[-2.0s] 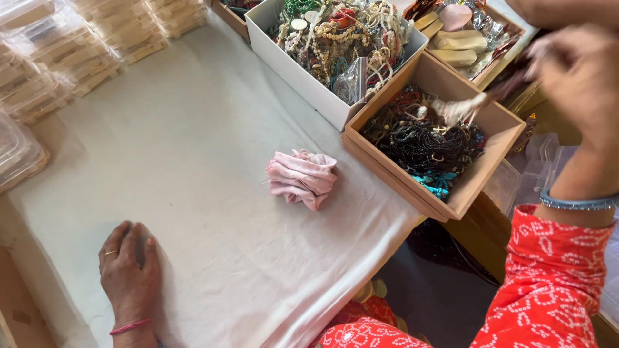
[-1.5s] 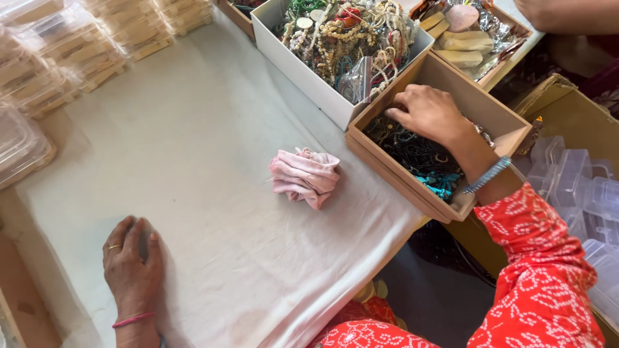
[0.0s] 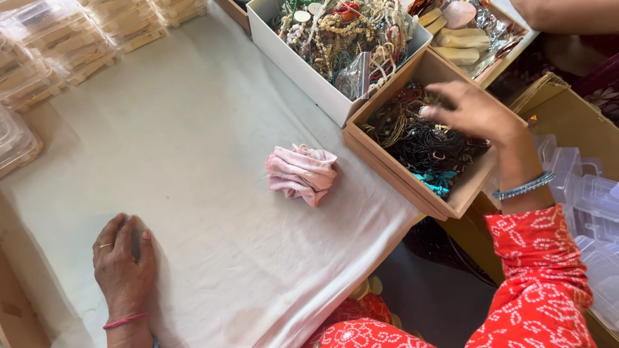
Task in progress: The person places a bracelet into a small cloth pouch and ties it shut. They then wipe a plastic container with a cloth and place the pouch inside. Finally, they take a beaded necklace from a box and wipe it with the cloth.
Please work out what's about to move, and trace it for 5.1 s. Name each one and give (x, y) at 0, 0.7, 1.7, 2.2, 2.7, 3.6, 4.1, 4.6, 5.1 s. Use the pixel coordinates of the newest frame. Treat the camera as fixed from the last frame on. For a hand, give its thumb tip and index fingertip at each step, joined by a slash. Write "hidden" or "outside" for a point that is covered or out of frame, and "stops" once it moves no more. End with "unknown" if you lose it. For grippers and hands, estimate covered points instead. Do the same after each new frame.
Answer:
pink cloth: (302, 174) (302, 174) (302, 174) (302, 174) (290, 173) (200, 194) (216, 170) (247, 134) (231, 157)
orange beaded necklace with white tag: hidden hidden (372, 135) (204, 203) (196, 198) (186, 222) (193, 211) (205, 196) (202, 204)
left hand: (145, 234)/(133, 220) (145, 233)/(135, 218) (146, 232)/(133, 217) (145, 228)/(130, 215) (192, 236)/(175, 216) (188, 242)/(180, 236) (191, 242)/(179, 241) (188, 242)/(180, 242) (186, 242)/(177, 241)
right hand: (427, 106)/(436, 89) (434, 94)/(437, 88) (401, 97)/(413, 94) (251, 148)/(251, 128) (294, 180)/(285, 157) (207, 207)/(185, 197) (219, 182)/(201, 168) (251, 148)/(243, 125) (227, 164)/(223, 150)

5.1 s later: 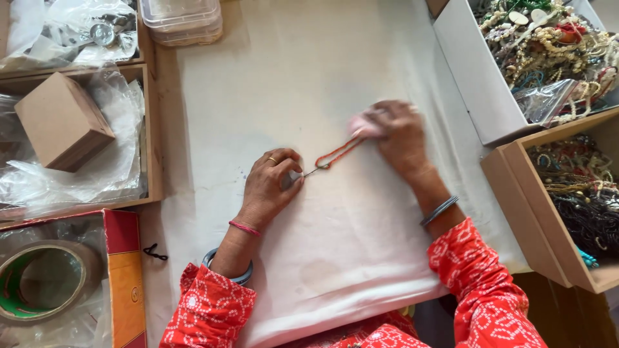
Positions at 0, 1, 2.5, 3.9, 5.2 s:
pink cloth: (368, 125) (332, 143) (404, 101) (423, 95) (376, 123)
orange beaded necklace with white tag: (339, 153) (383, 129) (369, 143) (356, 151) (340, 156)
left hand: (301, 179)/(295, 174) (300, 177)/(295, 173) (311, 167)/(310, 160) (309, 184)/(317, 175) (308, 189)/(312, 183)
right hand: (364, 129)/(368, 115) (337, 156)/(328, 137) (399, 106)/(412, 91) (426, 90)/(431, 78) (375, 125)/(375, 109)

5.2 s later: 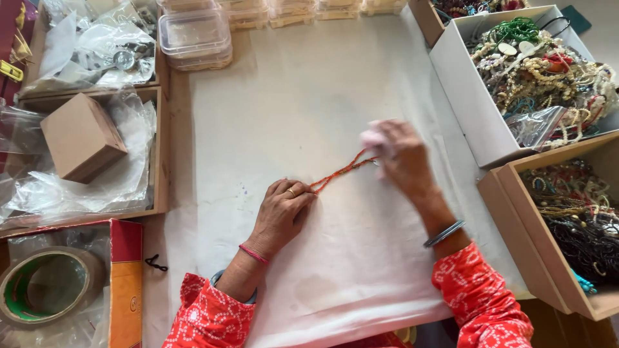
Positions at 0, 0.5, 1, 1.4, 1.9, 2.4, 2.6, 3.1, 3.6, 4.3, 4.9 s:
pink cloth: (375, 141) (403, 132) (410, 136) (408, 135) (406, 134) (412, 131) (369, 158) (311, 189) (314, 189) (319, 194) (321, 189)
orange beaded necklace with white tag: (340, 171) (348, 167) (355, 162) (361, 158) (348, 162) (340, 168) (323, 182) (322, 160) (334, 156) (350, 161) (354, 160)
left hand: (309, 202)/(313, 197) (310, 201)/(314, 197) (332, 188)/(330, 176) (349, 164)/(341, 164) (304, 166)/(302, 148) (344, 227)/(342, 206) (317, 225)/(312, 210) (318, 228)/(312, 212) (311, 225)/(312, 214) stops
right hand: (375, 144)/(374, 128) (397, 142)/(396, 124) (410, 142)/(411, 120) (406, 144)/(409, 121) (407, 143)/(407, 121) (410, 137)/(413, 114) (367, 168)/(362, 160) (316, 204)/(302, 191) (323, 197)/(320, 191) (326, 213)/(310, 197) (324, 215)/(310, 195)

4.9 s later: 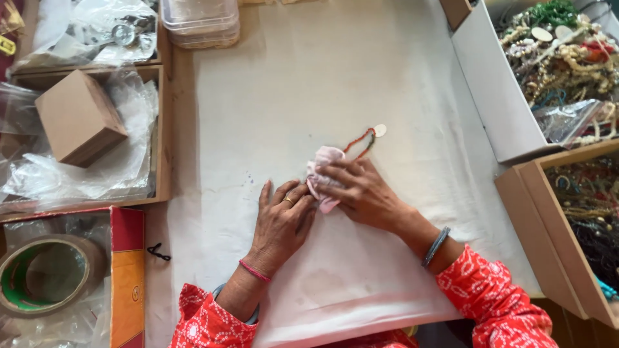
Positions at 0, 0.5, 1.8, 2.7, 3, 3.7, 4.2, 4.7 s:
pink cloth: (326, 175) (367, 137) (408, 115) (404, 116) (408, 112) (366, 142) (407, 123) (396, 130)
orange beaded necklace with white tag: (361, 145) (332, 173) (344, 168) (383, 128) (357, 151) (342, 176) (361, 162) (356, 167)
left hand: (312, 212)/(313, 199) (315, 210)/(316, 198) (315, 192)/(311, 190) (357, 135)/(362, 127) (325, 200)/(328, 180) (324, 202)/(326, 188) (320, 200)/(322, 194) (318, 199)/(321, 192)
right hand: (329, 201)/(315, 181) (373, 146)/(376, 123) (407, 124)/(407, 103) (404, 125)/(403, 108) (408, 124)/(408, 104) (362, 159)/(362, 140) (403, 135)/(403, 116) (383, 152)/(383, 135)

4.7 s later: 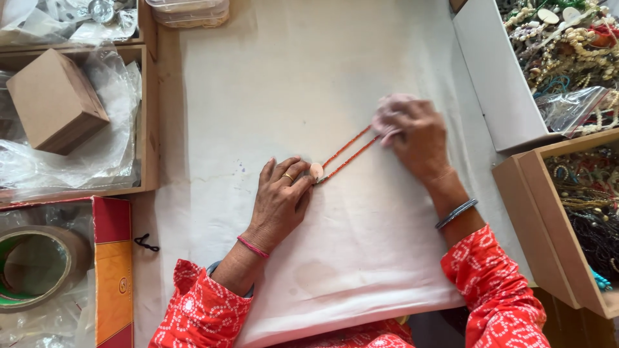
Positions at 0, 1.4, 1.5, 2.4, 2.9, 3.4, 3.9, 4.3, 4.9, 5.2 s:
pink cloth: (391, 116) (435, 102) (428, 101) (423, 99) (421, 101) (339, 159) (384, 123) (386, 127) (368, 139) (405, 110)
orange beaded necklace with white tag: (348, 155) (352, 154) (356, 150) (373, 133) (396, 129) (390, 137) (342, 159) (339, 157) (326, 156) (342, 148)
left hand: (308, 187)/(312, 179) (312, 180)/(307, 179) (333, 171)/(326, 166) (357, 149)/(361, 142) (375, 128)/(373, 115) (316, 173)/(317, 153) (315, 171)/(310, 155) (307, 172)/(308, 153) (296, 168)/(294, 146) (296, 168)/(292, 147)
right hand: (376, 139)/(377, 122) (436, 102)/(438, 88) (431, 102)/(433, 87) (420, 104)/(425, 89) (423, 105)/(424, 89) (351, 166)/(347, 154) (375, 141)/(382, 116) (376, 156)/(373, 132) (368, 166)/(361, 139) (414, 121)/(409, 101)

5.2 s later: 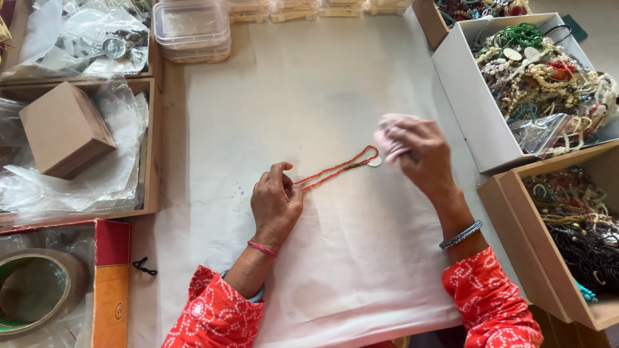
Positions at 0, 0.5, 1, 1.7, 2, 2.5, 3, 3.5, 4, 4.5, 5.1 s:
pink cloth: (393, 135) (407, 135) (406, 135) (406, 137) (401, 137) (365, 158) (333, 171) (421, 152) (444, 158) stops
orange beaded necklace with white tag: (336, 169) (331, 169) (356, 159) (374, 165) (356, 168) (330, 170) (316, 168) (331, 166) (330, 166) (338, 168) (355, 170)
left hand: (293, 188)/(289, 168) (292, 178)/(288, 163) (351, 173)/(351, 161) (345, 152)/(340, 143) (316, 175)/(313, 165) (307, 173)/(303, 159) (306, 174)/(303, 157) (286, 164)/(282, 150) (289, 164)/(291, 154) (332, 179)/(333, 145) (316, 168)/(323, 178)
right hand: (401, 145)/(396, 127) (413, 143)/(405, 127) (408, 142)/(400, 129) (408, 145)/(398, 132) (400, 146)/(396, 130) (360, 177)/(357, 150) (333, 196)/(327, 171) (414, 170)/(413, 139) (365, 159)/(365, 146) (357, 162)/(361, 157) (390, 147)/(390, 145)

